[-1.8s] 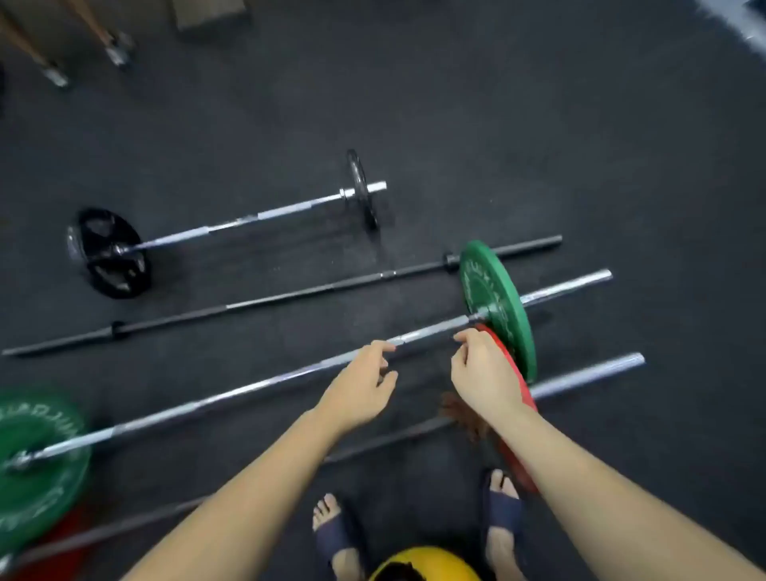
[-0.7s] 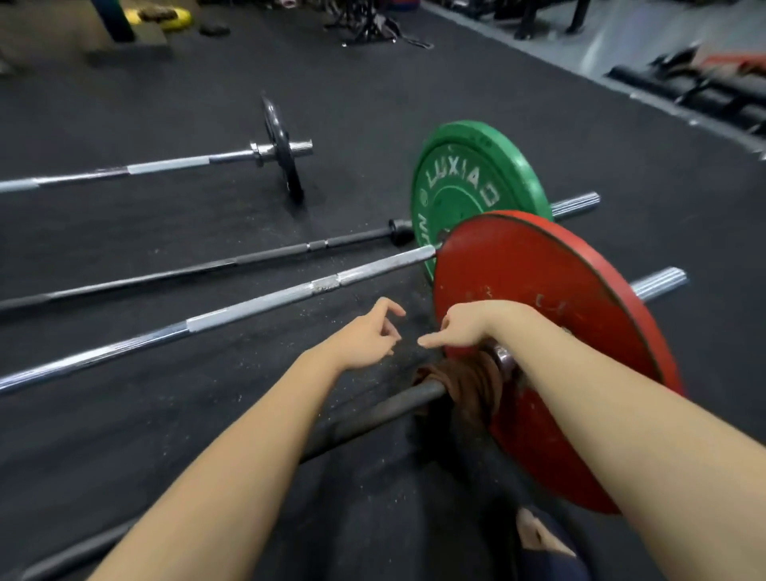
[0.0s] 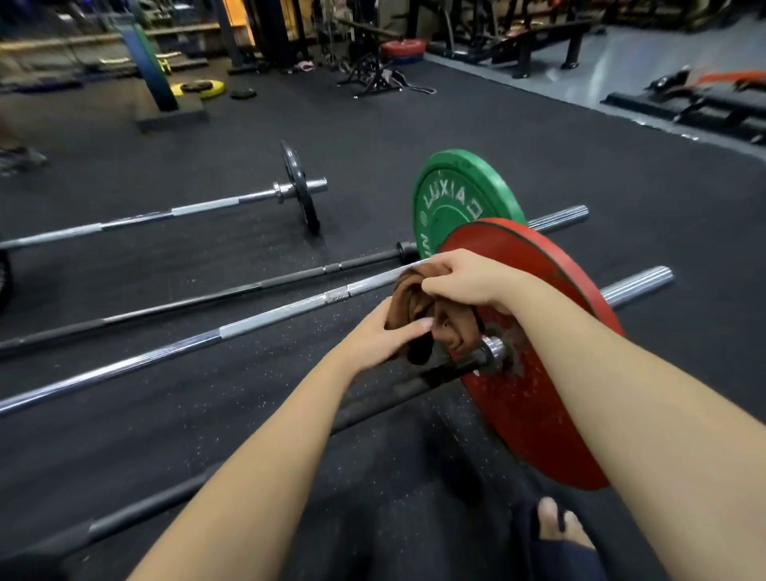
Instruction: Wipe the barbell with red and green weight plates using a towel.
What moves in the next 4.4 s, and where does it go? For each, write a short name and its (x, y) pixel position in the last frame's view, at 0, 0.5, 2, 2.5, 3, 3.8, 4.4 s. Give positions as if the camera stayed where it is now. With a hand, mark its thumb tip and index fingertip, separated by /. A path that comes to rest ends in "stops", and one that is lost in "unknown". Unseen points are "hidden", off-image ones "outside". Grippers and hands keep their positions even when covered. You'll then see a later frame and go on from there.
brown towel: (433, 311) (412, 305) (452, 353) (450, 356) (443, 368) (453, 358) (459, 355)
left hand: (432, 324)/(429, 298) (398, 288)/(406, 282) (399, 369)/(393, 393) (403, 368)/(388, 401) (382, 374)/(371, 405) (369, 377)/(347, 414) (367, 381)/(349, 414)
right hand: (425, 283)/(419, 287) (399, 310)/(396, 272) (442, 373)/(446, 329) (433, 352)/(446, 330) (429, 378)/(446, 352) (445, 369)/(456, 342) (448, 366)/(463, 341)

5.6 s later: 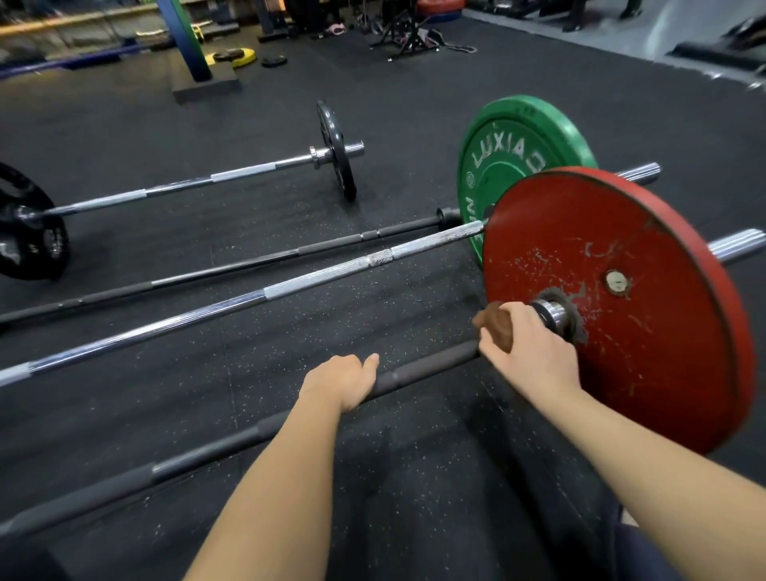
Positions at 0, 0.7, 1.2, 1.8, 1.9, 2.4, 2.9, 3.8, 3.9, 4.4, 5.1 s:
brown towel: (497, 326) (473, 331) (464, 340) (440, 349) (413, 357) (378, 366) (412, 350) (354, 382) (359, 374) (363, 358) (330, 384)
left hand: (371, 354)/(357, 382) (367, 363)/(361, 388) (374, 355)/(361, 391) (381, 356)/(364, 389) (382, 359)/(367, 392) (326, 372)/(316, 405) (322, 378)/(315, 410) (315, 391)/(312, 416) (312, 389)/(310, 414) (264, 390)/(248, 426) (237, 403)/(227, 437)
right hand: (481, 331)/(497, 316) (457, 335)/(472, 325) (456, 352)/(463, 330) (429, 357)/(441, 334) (400, 368)/(414, 345) (370, 381)/(388, 361) (401, 349)/(422, 332) (342, 394)/(359, 375) (351, 382)/(366, 365) (351, 362)/(375, 349) (319, 388)/(335, 372)

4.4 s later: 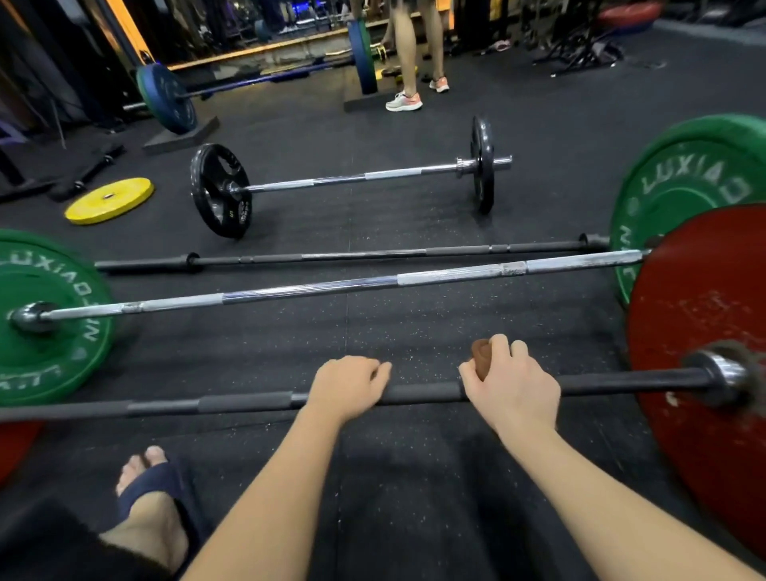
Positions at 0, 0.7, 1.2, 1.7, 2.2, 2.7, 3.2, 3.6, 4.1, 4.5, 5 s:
brown towel: (483, 358) (447, 373) (434, 366) (440, 359) (397, 365) (406, 373) (445, 386) (447, 362) (462, 363) (415, 386) (426, 364)
left hand: (387, 361)/(366, 387) (362, 366)/(347, 392) (361, 367)/(342, 394) (358, 368)/(344, 394) (360, 361)/(353, 389) (374, 355)/(355, 388) (466, 380)/(446, 352) (464, 379)/(460, 341) (475, 389)/(471, 346) (404, 373)/(410, 340) (430, 381)/(440, 361)
right hand: (471, 359)/(497, 354) (437, 373)/(454, 364) (424, 360)/(445, 356) (438, 357)/(455, 360) (391, 359)/(410, 365) (396, 374)/(411, 364) (501, 351)/(493, 357) (511, 374)/(504, 357) (507, 361)/(508, 383) (537, 391)/(511, 384) (529, 385)/(512, 384)

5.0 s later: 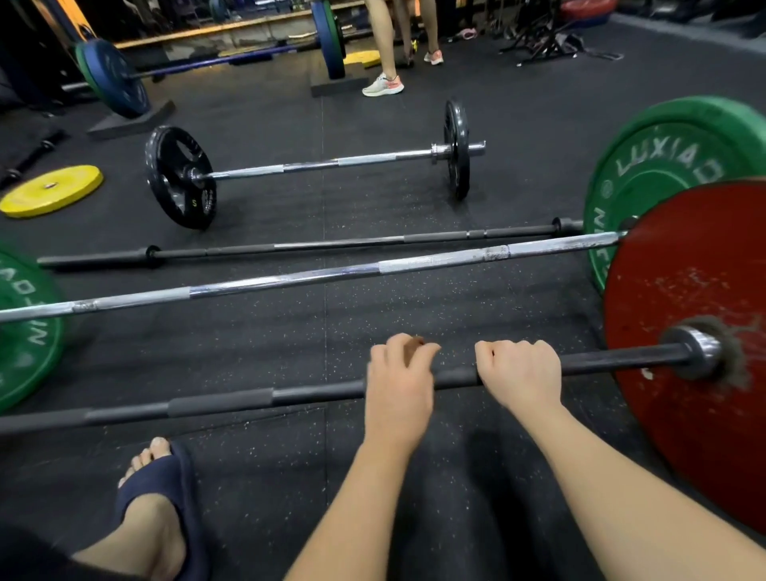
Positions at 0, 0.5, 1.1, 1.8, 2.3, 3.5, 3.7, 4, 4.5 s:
brown towel: (414, 352) (426, 354) (406, 357) (384, 355) (343, 362) (298, 392) (302, 388) (306, 401) (295, 402)
left hand: (419, 369)/(429, 348) (445, 364)/(450, 345) (416, 370)/(423, 354) (393, 367)/(393, 347) (356, 371)/(357, 355) (291, 355)/(291, 353) (288, 353)/(291, 356) (295, 360)/(297, 360) (292, 371)/(288, 366)
right hand: (517, 368)/(501, 368) (505, 353)/(504, 369) (516, 368)/(499, 364) (519, 369)/(502, 367) (443, 351)/(442, 371) (303, 372)/(320, 403) (303, 366)/(321, 400) (310, 370)/(320, 397) (317, 375)/(324, 407)

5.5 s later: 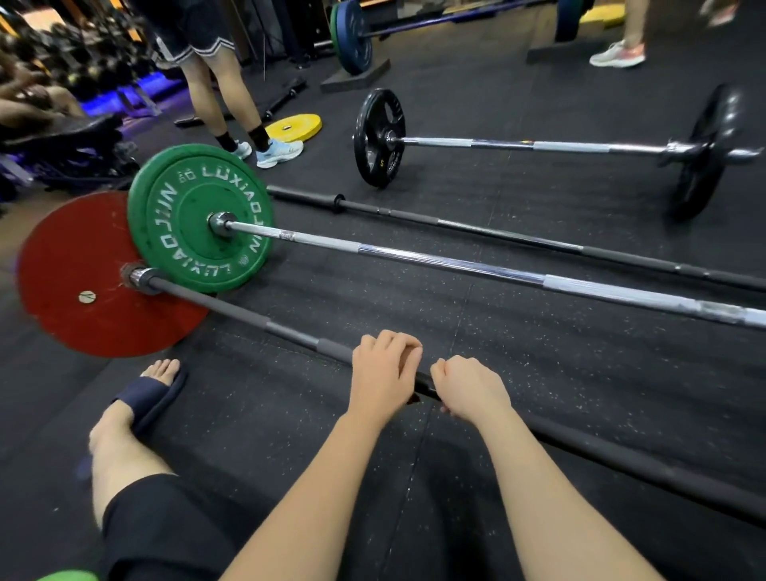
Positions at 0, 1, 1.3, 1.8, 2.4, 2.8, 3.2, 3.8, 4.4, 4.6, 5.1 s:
brown towel: (406, 362) (382, 365) (377, 352) (341, 348) (319, 333) (336, 332) (289, 319) (310, 321) (310, 333) (313, 324) (290, 318)
left hand: (414, 350)/(415, 350) (392, 352)/(387, 350) (388, 339)/(384, 344) (347, 328)/(345, 329) (326, 324)/(325, 327) (342, 330)/(346, 326) (297, 332)/(301, 326) (305, 316)/(312, 301) (308, 312)/(316, 306) (310, 319)/(316, 306) (292, 308)/(296, 300)
right hand: (456, 377)/(447, 387) (459, 378)/(447, 381) (457, 373)/(444, 377) (455, 371)/(444, 381) (461, 381)/(447, 380) (454, 384)/(447, 382) (356, 316)/(372, 320) (330, 332)/(329, 342) (330, 331)/(334, 338) (330, 328)/(338, 342) (345, 331)/(344, 343)

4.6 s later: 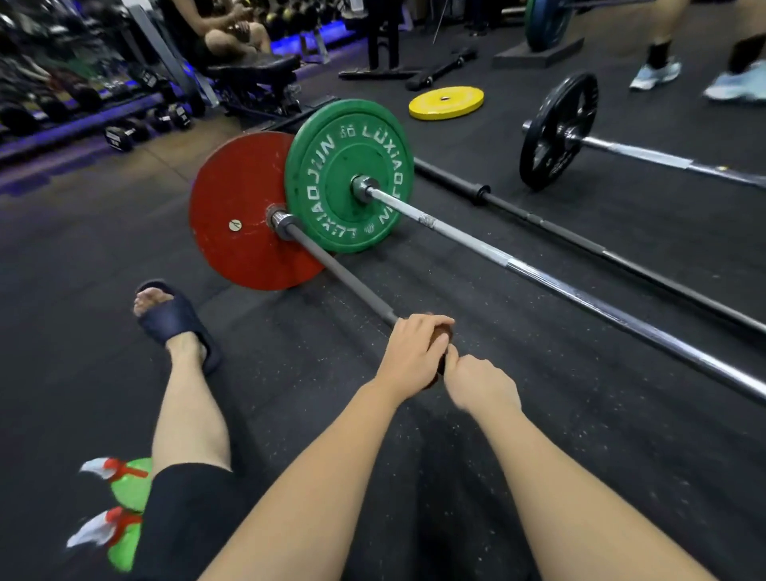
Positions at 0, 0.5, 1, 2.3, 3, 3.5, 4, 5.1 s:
brown towel: (439, 339) (413, 320) (394, 308) (386, 304) (364, 279) (354, 278) (372, 291) (353, 274)
left hand: (439, 334)/(449, 320) (420, 311)/(425, 302) (399, 298)/(404, 288) (394, 295)/(400, 288) (368, 271)/(373, 263) (363, 266)/(368, 256) (379, 278)/(384, 270) (362, 259)/(365, 256)
right hand: (457, 352)/(457, 367) (473, 361)/(464, 371) (476, 364)/(467, 365) (458, 353)/(463, 371) (379, 324)/(397, 323) (378, 321)/(397, 322) (378, 320)/(395, 321) (357, 303)/(375, 291)

